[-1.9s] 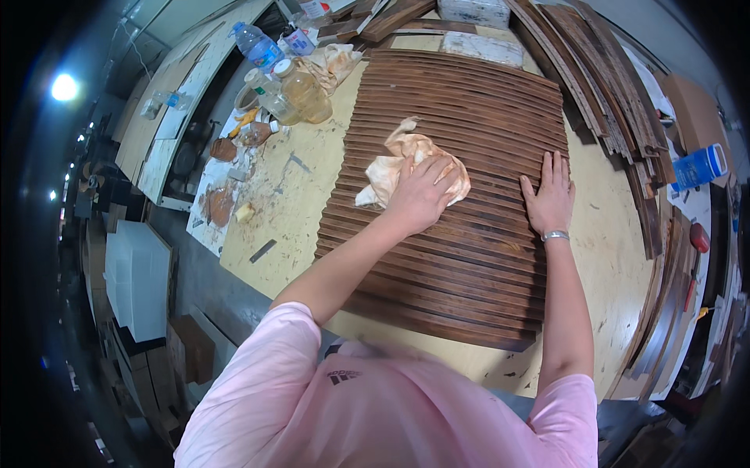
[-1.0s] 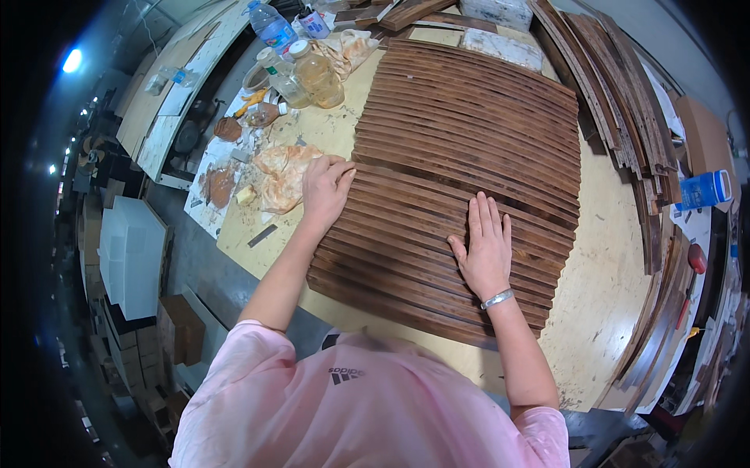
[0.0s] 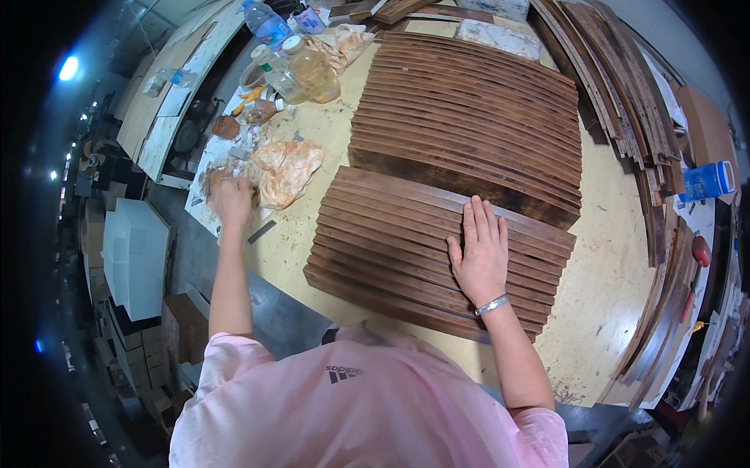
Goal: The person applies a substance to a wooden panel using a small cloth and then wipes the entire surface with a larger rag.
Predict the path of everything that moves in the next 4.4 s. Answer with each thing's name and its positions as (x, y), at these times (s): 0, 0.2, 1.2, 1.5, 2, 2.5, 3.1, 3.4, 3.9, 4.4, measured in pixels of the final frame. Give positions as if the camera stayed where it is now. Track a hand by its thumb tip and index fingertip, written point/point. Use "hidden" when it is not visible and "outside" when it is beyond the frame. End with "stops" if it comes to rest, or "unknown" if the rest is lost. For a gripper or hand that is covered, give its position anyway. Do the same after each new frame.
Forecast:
large stained white rag: (285, 171) (285, 171) (272, 157) (372, 176) (352, 171) (315, 168) (317, 158) (432, 111) (452, 99) (476, 105)
bunch of dark wooden slats: (430, 260) (432, 259) (426, 282) (433, 290) stops
left hand: (250, 178)/(246, 179) (259, 183)/(244, 167) (277, 158)/(279, 151) (384, 192)/(394, 185) (382, 185)/(386, 178) (334, 172)/(336, 164) (329, 171)/(337, 158) (455, 114)/(456, 90) (495, 126)/(512, 109) (515, 133)/(523, 126)
right hand: (452, 238)/(470, 204) (454, 236)/(473, 202) (468, 221)/(497, 182) (483, 209)/(512, 174) (483, 204)/(513, 170) unknown

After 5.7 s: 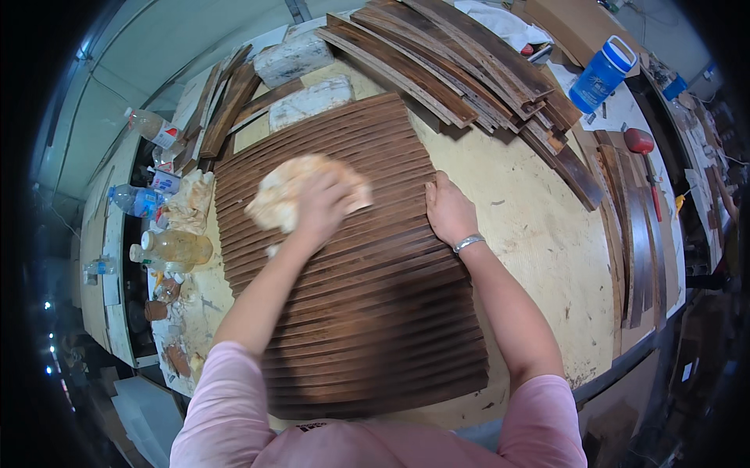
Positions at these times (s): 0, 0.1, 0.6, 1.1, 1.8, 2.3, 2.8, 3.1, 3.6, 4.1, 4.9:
large stained white rag: (302, 193) (251, 224) (334, 127) (315, 137) (315, 137) (262, 157) (265, 183) (253, 242) (308, 303) stops
small yellow cloth pad: (196, 363) (196, 363) (196, 363) (196, 363) (196, 363) (196, 363) (196, 363) (196, 363) (200, 360) (193, 293) (211, 165)
left hand: (348, 201)/(345, 192) (283, 223)/(279, 217) (372, 117)/(367, 100) (347, 124)/(337, 108) (341, 137)/(332, 115) (249, 151)/(252, 144) (281, 175)/(271, 151) (251, 256)/(251, 235) (205, 364)/(191, 353) (202, 302)/(188, 292) (210, 170)/(212, 158)
right hand: (428, 185)/(437, 188) (427, 188)/(436, 186) (382, 114)/(384, 90) (379, 114)/(384, 91) (385, 113)/(390, 89) (376, 124)/(384, 94) (386, 118)/(389, 93) (389, 116)/(390, 92) (391, 148)/(388, 120) (386, 154)/(384, 126) (378, 159)/(379, 129)

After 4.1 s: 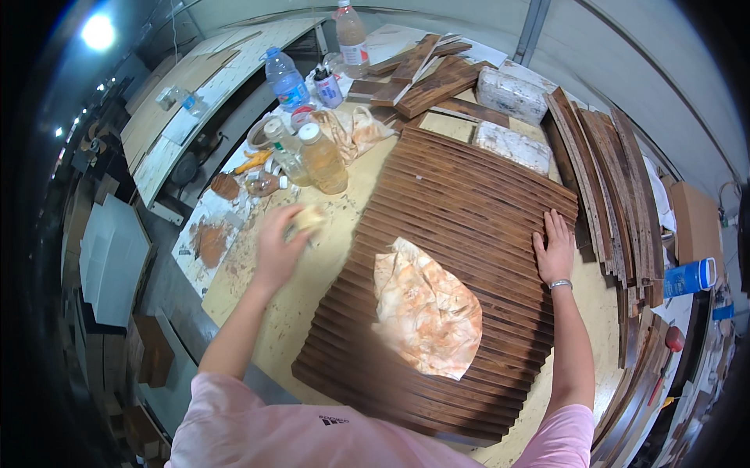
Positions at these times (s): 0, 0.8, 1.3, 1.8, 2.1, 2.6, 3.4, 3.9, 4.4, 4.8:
small yellow cloth pad: (308, 219) (393, 119) (417, 126) (406, 112) (406, 101) (408, 120) (392, 115) (410, 127) (403, 124) (408, 131)
left hand: (305, 231)/(299, 212) (385, 121)/(395, 114) (405, 126)/(412, 123) (405, 116)/(399, 113) (405, 106)/(405, 105) (392, 121)/(402, 114) (386, 118)/(396, 113) (405, 127)/(417, 123) (392, 124)/(406, 120) (390, 127)/(400, 123)

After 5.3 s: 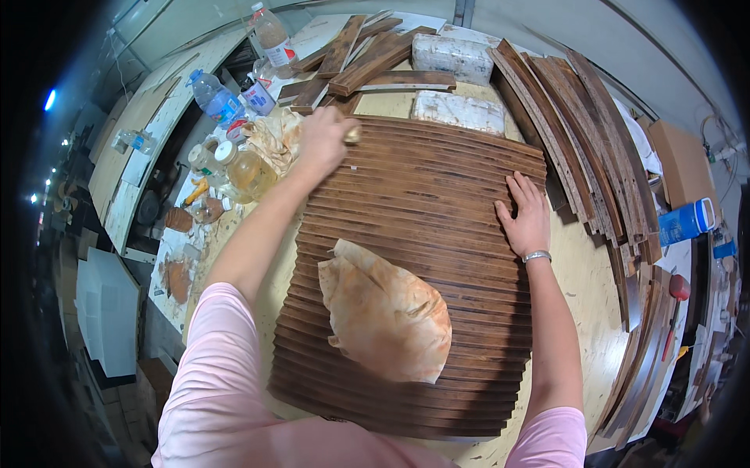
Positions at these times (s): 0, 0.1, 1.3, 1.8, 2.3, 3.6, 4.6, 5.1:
large stained white rag: (384, 312) (384, 312) (455, 236) (372, 161) (445, 161) (481, 241) (413, 125) (429, 139)
small yellow cloth pad: (352, 135) (395, 161) (212, 278) stops
left hand: (348, 137)/(365, 131) (371, 154)/(387, 150) (450, 264)/(469, 229) (370, 177)/(372, 163) (444, 149)/(457, 152) (519, 340)/(523, 326) (439, 131)/(442, 119) (467, 147)/(462, 124)
right hand: (501, 204)/(513, 178) (502, 203)/(514, 178) (519, 222)/(523, 195) (520, 231)/(526, 202) (500, 246)/(517, 211) (491, 245)/(509, 210) unknown

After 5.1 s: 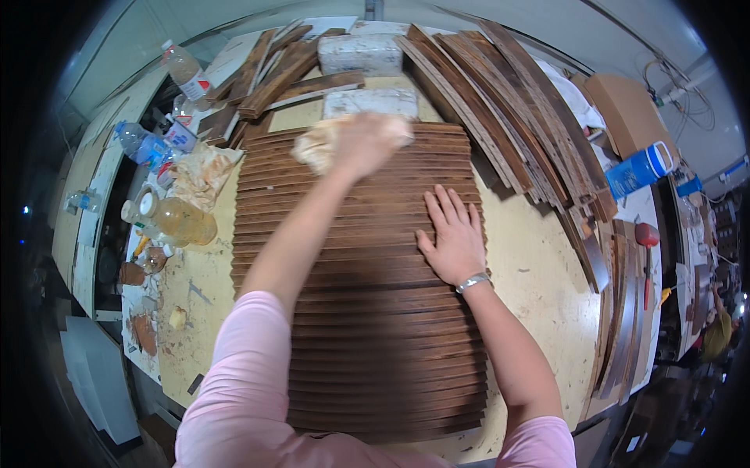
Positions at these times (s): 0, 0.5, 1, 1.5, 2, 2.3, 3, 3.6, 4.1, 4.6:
large stained white rag: (349, 140) (280, 153) (228, 183) (344, 224) (333, 272) (230, 255) (349, 310) (331, 333) (329, 369) (348, 408)
left hand: (385, 140)/(378, 119) (307, 149)/(312, 140) (237, 183)/(242, 170) (347, 245)/(355, 212) (331, 289)/(344, 265) (234, 270)/(235, 247) (321, 323)/(320, 301) (311, 347)/(304, 329) (306, 377)/(311, 369) (330, 419)/(336, 411)

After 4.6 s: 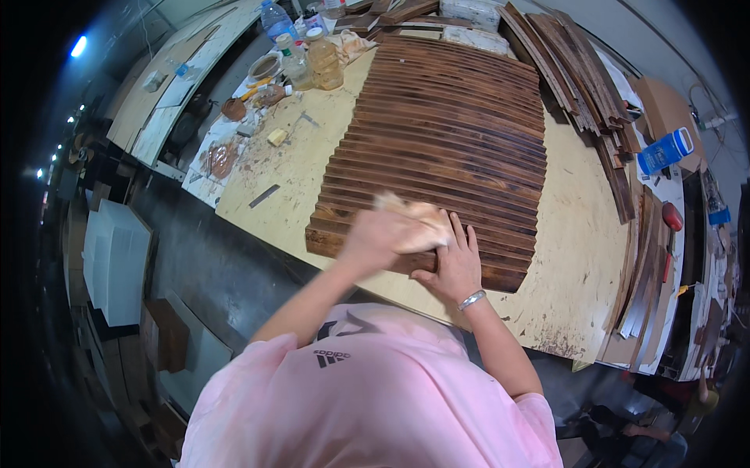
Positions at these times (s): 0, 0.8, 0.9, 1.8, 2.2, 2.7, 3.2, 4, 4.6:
large stained white rag: (416, 225) (313, 171) stops
bunch of dark wooden slats: (412, 253) (409, 253) (412, 255) (414, 261) (414, 265) (413, 269) (417, 268) (422, 259) (420, 260)
left hand: (393, 237)/(404, 225) (364, 269)/(374, 219) (363, 269)/(374, 223) (357, 268)/(370, 213) (362, 269)/(369, 220) (363, 271)/(366, 228) (382, 244)/(384, 203) (392, 229)/(390, 207) (397, 234)/(392, 224)
right hand: (418, 275)/(437, 219) (412, 279)/(435, 227) (413, 280)/(434, 230) (428, 276)/(431, 247) (427, 279)/(429, 252) (428, 283)/(426, 256) (428, 285)/(426, 252) stops

